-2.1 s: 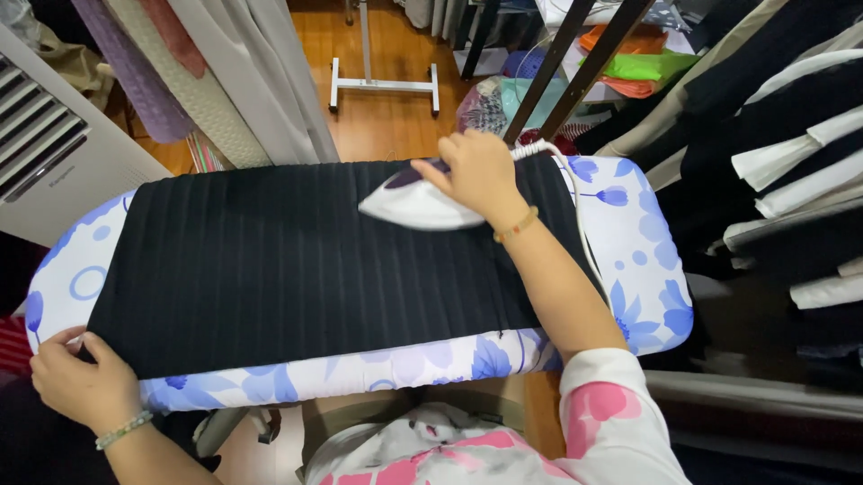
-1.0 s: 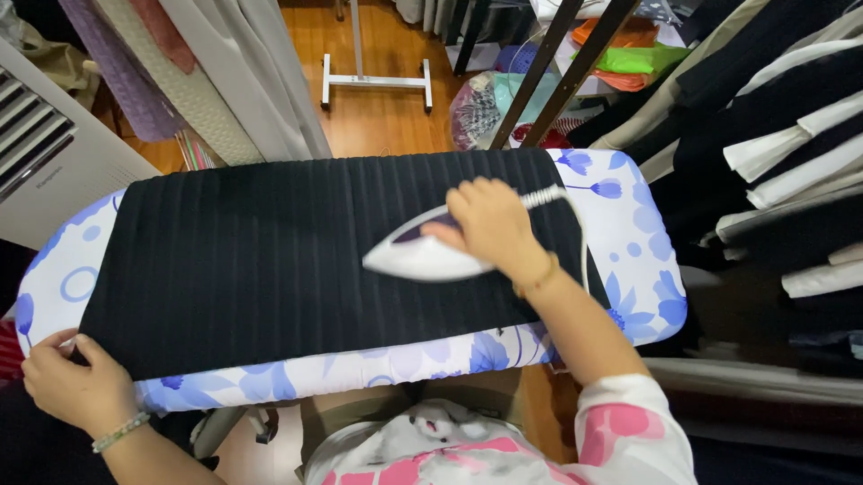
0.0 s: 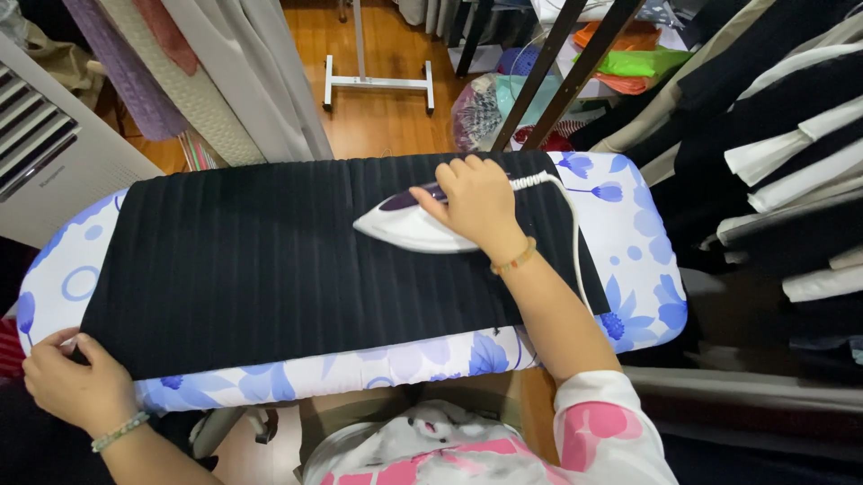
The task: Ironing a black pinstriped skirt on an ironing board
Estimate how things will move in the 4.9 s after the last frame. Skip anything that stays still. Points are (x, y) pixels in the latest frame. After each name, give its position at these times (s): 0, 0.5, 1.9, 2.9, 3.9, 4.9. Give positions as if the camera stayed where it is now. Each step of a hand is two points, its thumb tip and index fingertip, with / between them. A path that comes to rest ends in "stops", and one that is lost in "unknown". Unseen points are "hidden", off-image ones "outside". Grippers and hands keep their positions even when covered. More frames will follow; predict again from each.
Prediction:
white and purple steam iron: (426, 218) (434, 271) (442, 198) (465, 287) (517, 207) (510, 291)
right hand: (412, 189)/(451, 193) (429, 246)/(468, 254) (437, 159)/(471, 167) (473, 259)/(506, 273) (526, 165)/(556, 186) (525, 256)/(555, 277)

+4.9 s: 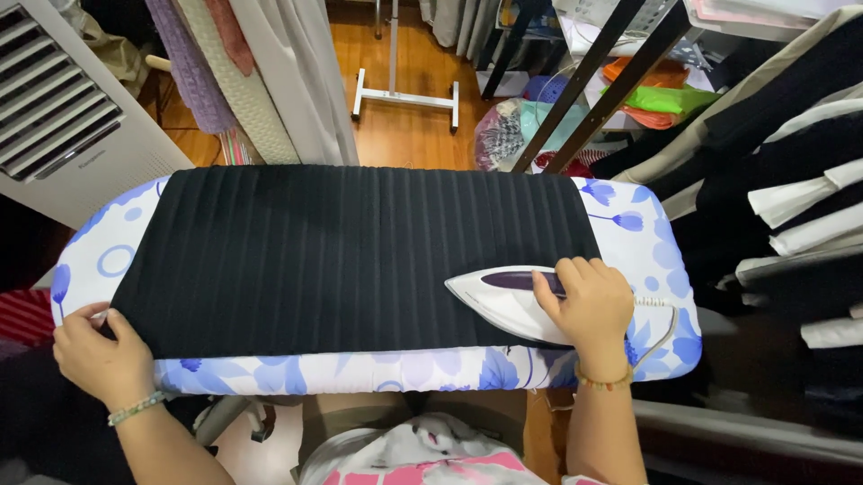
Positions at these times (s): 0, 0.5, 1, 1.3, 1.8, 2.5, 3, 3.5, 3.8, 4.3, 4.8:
white and purple steam iron: (520, 302) (546, 228) (549, 223) (545, 265) (530, 314) (392, 241) (372, 190) (350, 265) (341, 315) (369, 206) (397, 187)
right hand: (538, 268)/(566, 291) (555, 191)/(588, 213) (566, 185)/(589, 214) (567, 232)/(588, 258) (556, 287)/(581, 315) (376, 230)/(415, 207) (347, 175)/(387, 162) (328, 263)/(364, 236) (303, 339)/(340, 299) (347, 198)/(367, 124) (372, 172)/(412, 156)

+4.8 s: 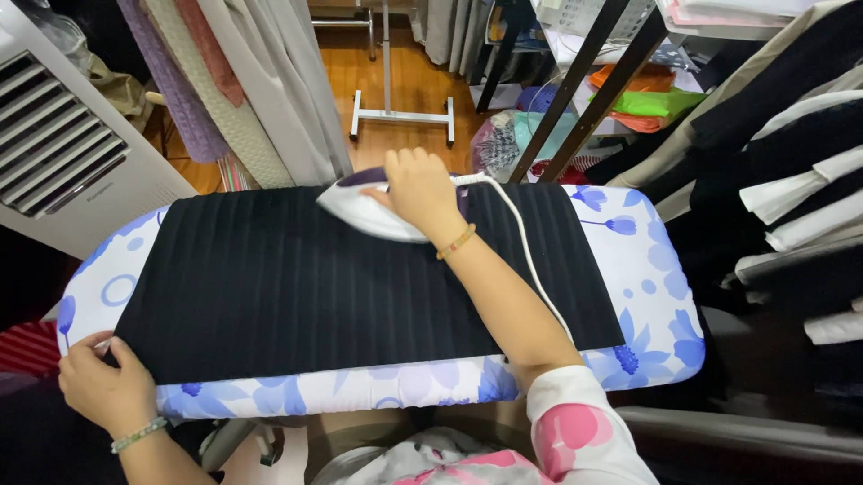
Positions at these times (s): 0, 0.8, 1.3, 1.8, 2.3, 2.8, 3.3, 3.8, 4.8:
white and purple steam iron: (384, 206) (306, 345) (303, 212) (260, 268) (267, 341) (310, 225) (325, 222) (274, 315) (254, 212)
right hand: (359, 193)/(397, 175) (262, 374)/(300, 332) (266, 201)/(302, 178) (218, 260)/(250, 240) (219, 376)/(257, 329) (276, 217)/(312, 192) (296, 218)/(327, 192) (228, 334)/(269, 296) (206, 200)/(239, 182)

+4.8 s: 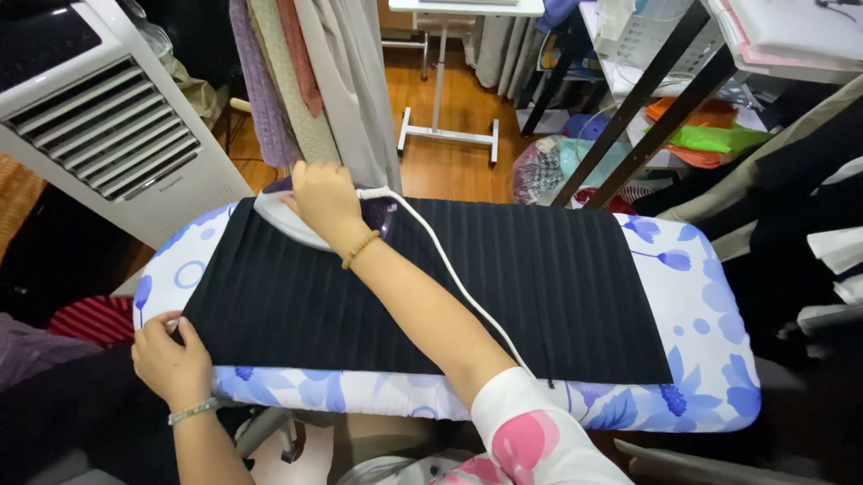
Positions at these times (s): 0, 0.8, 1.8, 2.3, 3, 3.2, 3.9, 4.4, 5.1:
white and purple steam iron: (318, 216) (310, 224) (262, 296) (286, 255) (301, 238) (266, 283) (286, 222) (251, 277) (258, 278)
left hand: (181, 323)/(178, 318) (182, 323)/(178, 318) (156, 339)/(147, 329) (168, 340)/(131, 347) (162, 340)/(169, 340) (159, 342)/(171, 331) (158, 341)/(179, 333) (153, 342)/(172, 333) (147, 398)/(183, 380)
right hand: (277, 201)/(309, 187) (271, 213)/(304, 191) (214, 305)/(244, 277) (250, 242)/(278, 220) (257, 232)/(294, 211) (221, 283)/(249, 257) (249, 213)/(270, 190) (209, 279)/(229, 248) (213, 271)/(248, 251)

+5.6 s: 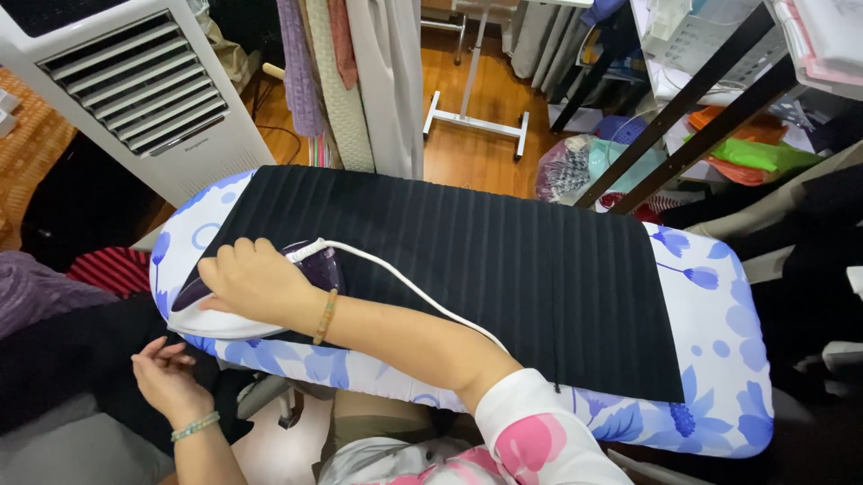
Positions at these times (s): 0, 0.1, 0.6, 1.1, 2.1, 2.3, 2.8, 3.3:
white and purple steam iron: (248, 299) (248, 292) (252, 288) (324, 235) (403, 318) (415, 329) (513, 199) (497, 263)
black pinstriped skirt: (431, 278) (431, 278) (431, 278) (440, 250) (449, 253) (446, 261) (442, 272) (436, 278)
left hand: (133, 357)/(162, 342) (134, 359)/(161, 345) (138, 354)/(155, 345) (223, 309)/(217, 290) (252, 285)/(244, 273) stops
right hand: (198, 308)/(229, 277) (203, 296)/(230, 263) (207, 293)/(239, 265) (293, 219)/(320, 201) (379, 321)/(419, 299) (394, 336)/(436, 311) (496, 177)/(538, 173) (491, 252)/(530, 241)

